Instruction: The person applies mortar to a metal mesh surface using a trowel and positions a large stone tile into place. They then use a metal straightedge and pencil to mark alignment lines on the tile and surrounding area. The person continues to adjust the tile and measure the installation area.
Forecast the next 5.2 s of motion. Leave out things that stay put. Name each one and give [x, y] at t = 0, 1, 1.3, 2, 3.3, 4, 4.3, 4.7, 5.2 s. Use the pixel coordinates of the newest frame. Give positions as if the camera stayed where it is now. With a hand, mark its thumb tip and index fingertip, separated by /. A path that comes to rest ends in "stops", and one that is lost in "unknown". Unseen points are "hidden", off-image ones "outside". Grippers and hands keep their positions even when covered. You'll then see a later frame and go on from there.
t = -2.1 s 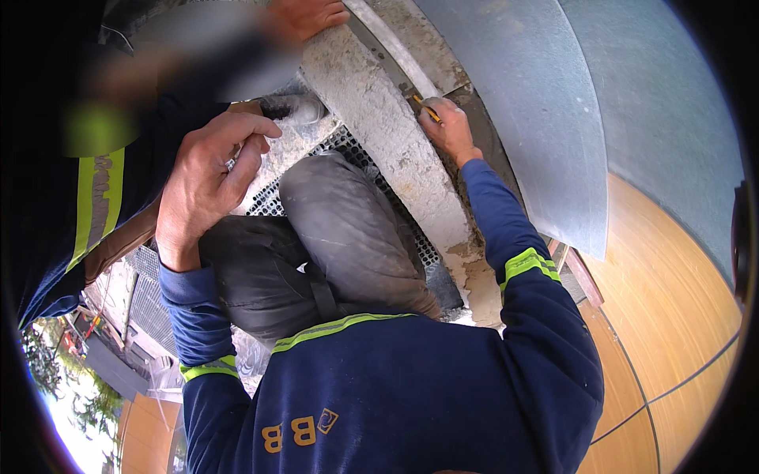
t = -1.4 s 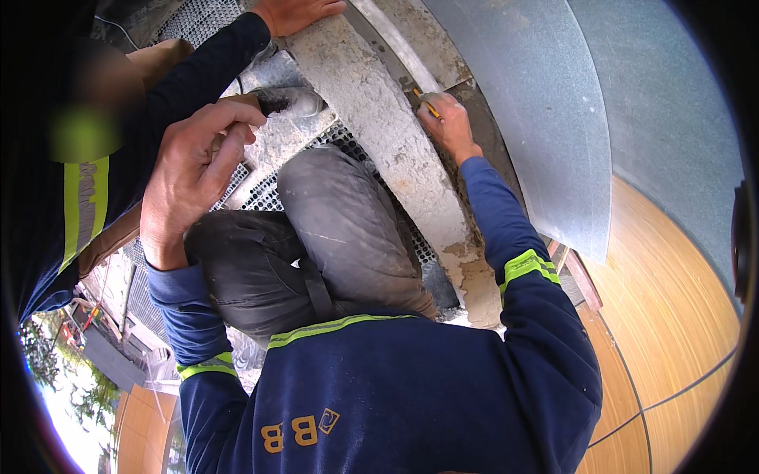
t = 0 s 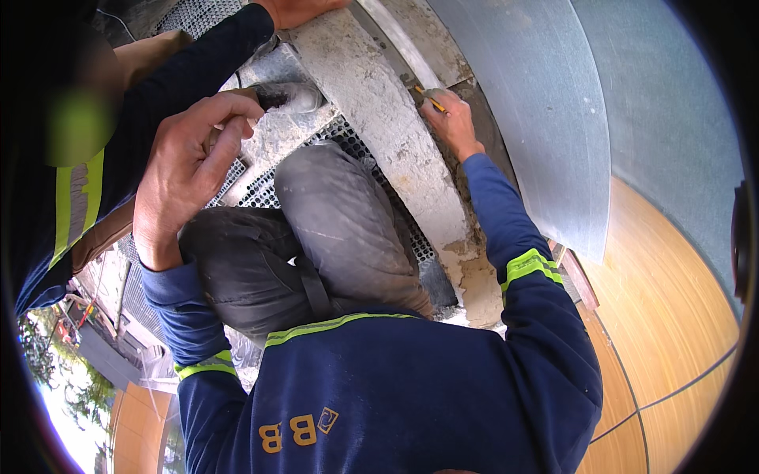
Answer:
yellow pencil: [432, 100] [431, 101] [430, 100] [561, 152] [544, 285] [530, 259] [533, 258] [527, 259] [527, 258]
left hand: [239, 121]/[252, 111] [236, 124]/[249, 111] [236, 124]/[248, 112] [352, 102]/[360, 103] [416, 266]/[423, 258] [404, 280]/[413, 267] [410, 278]/[418, 263] stops
right hand: [426, 104]/[428, 96] [427, 103]/[429, 97] [426, 103]/[429, 97] [553, 142]/[544, 127] [530, 279]/[530, 272] [516, 268]/[521, 260] [518, 268]/[522, 259] [516, 270]/[516, 261] [515, 271]/[519, 265]

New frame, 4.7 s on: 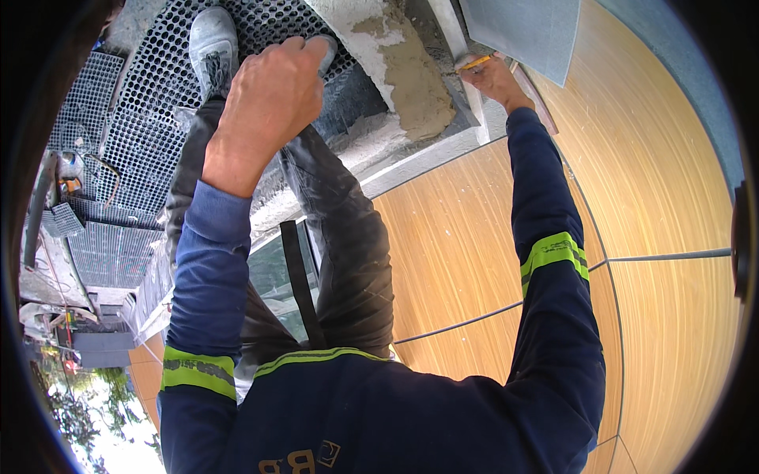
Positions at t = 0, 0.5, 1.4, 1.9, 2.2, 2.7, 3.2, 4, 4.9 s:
yellow pencil: [476, 63] [476, 62] [479, 62] [477, 61] [479, 61] [479, 62] [386, 249] [456, 299] hidden
left hand: [306, 72]/[317, 50] [308, 73]/[317, 49] [312, 71]/[312, 63] [308, 75]/[319, 53] [310, 76]/[322, 53] [310, 79]/[323, 56] [239, 171]/[252, 149] [151, 353]/[146, 326] [117, 323]/[116, 310]
right hand: [462, 75]/[462, 64] [462, 75]/[465, 69] [462, 72]/[466, 66] [461, 74]/[465, 67] [463, 73]/[469, 67] [464, 72]/[467, 65] [384, 235]/[382, 221] [490, 294]/[498, 262] unknown

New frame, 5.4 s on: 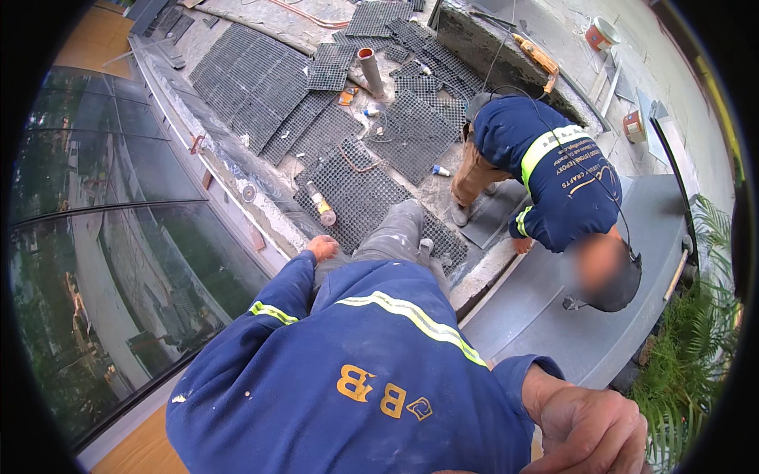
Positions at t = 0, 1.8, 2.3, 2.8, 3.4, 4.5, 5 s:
long aluminium straightedge: [612, 90] [612, 90] [612, 90] [612, 90] [612, 90] [612, 90] [591, 135]
left hand: [337, 245]/[338, 245] [362, 97]/[364, 101] [443, 32]/[444, 35] [563, 24]/[565, 28] outside [628, 82]/[626, 83] [600, 116]/[600, 119]
right hand: outside [495, 87]/[492, 87] [533, 112]/[532, 111] [549, 124]/[546, 123] [593, 119]/[589, 119] [639, 121]/[636, 123] [614, 98]/[611, 99]

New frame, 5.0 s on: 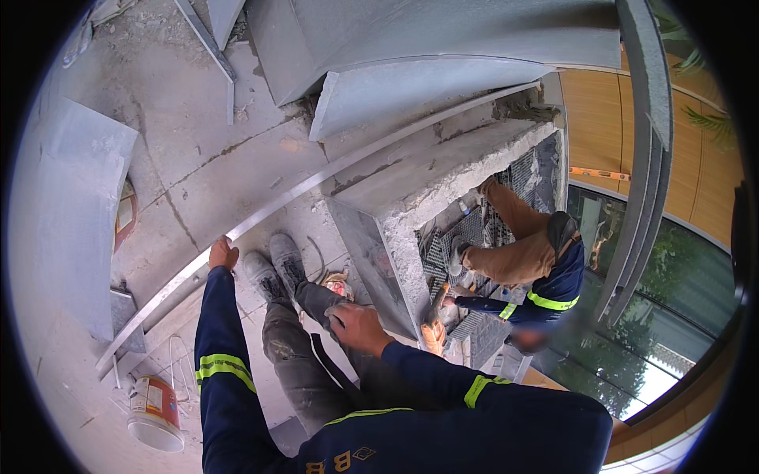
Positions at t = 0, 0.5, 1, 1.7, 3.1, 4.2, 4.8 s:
long aluminium straightedge: [275, 205] [303, 198] [303, 240] [253, 433] hidden hidden hidden
left hand: [237, 249]/[232, 240] [242, 237]/[242, 231] [241, 309]/[223, 300] outside unknown
right hand: [335, 319]/[333, 312] [337, 313]/[339, 304] [350, 240]/[345, 237] [417, 253]/[391, 258] unknown

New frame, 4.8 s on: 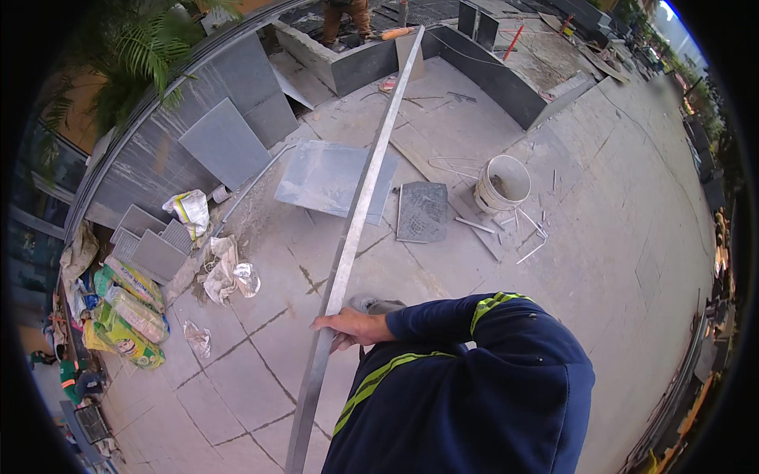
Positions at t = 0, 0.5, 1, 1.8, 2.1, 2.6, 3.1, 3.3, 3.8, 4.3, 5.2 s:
long aluminium straightedge: [324, 338] [393, 346] [487, 293] [516, 240] [530, 198] [545, 168] [532, 162] [523, 162] [496, 180] [490, 181] [490, 183]
white and orange bucket with tools inside: [503, 185] [503, 185] [503, 185] [503, 185] [503, 185] [503, 185] [503, 185] [503, 185] [506, 185] [512, 191] [543, 192]
left hand: outside [310, 467]/[304, 460] [432, 398]/[424, 386] [453, 342]/[448, 335] [503, 251]/[499, 244] [543, 148]/[541, 144] [546, 129]/[543, 127] [546, 130]/[539, 123] [527, 185]/[522, 187] [536, 195]/[531, 200] [556, 189]/[556, 200]
right hand: [316, 324]/[320, 332] [436, 339]/[432, 343] [543, 265]/[539, 271] [570, 183]/[569, 191] [571, 151]/[569, 156] [572, 120]/[569, 125] [558, 125]/[550, 118] [548, 133]/[542, 127] [527, 149]/[523, 147] [526, 156]/[521, 153] [558, 104]/[559, 107]

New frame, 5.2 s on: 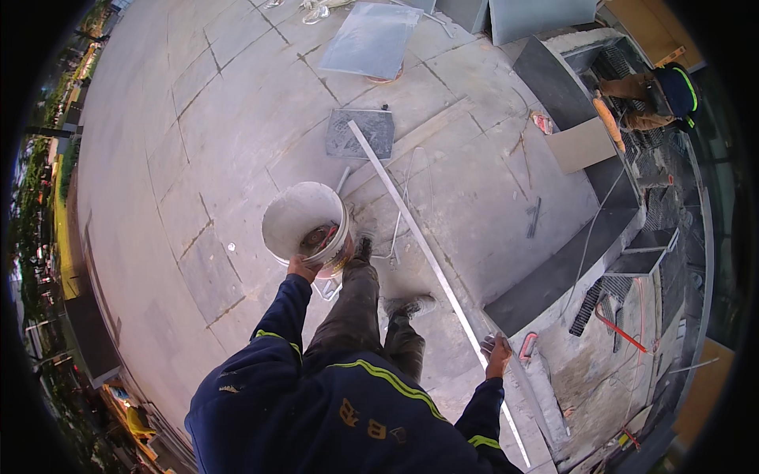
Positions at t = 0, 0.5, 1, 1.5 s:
white and orange bucket with tools inside: [310, 228] [289, 162] [292, 153] [292, 153]
left hand: [323, 264]/[305, 257] [302, 180]/[298, 180] [318, 190]/[321, 193] [330, 134]/[333, 135]
right hand: [493, 338]/[487, 338] [425, 305]/[422, 307] [450, 226]/[449, 232] [476, 228]/[467, 234]

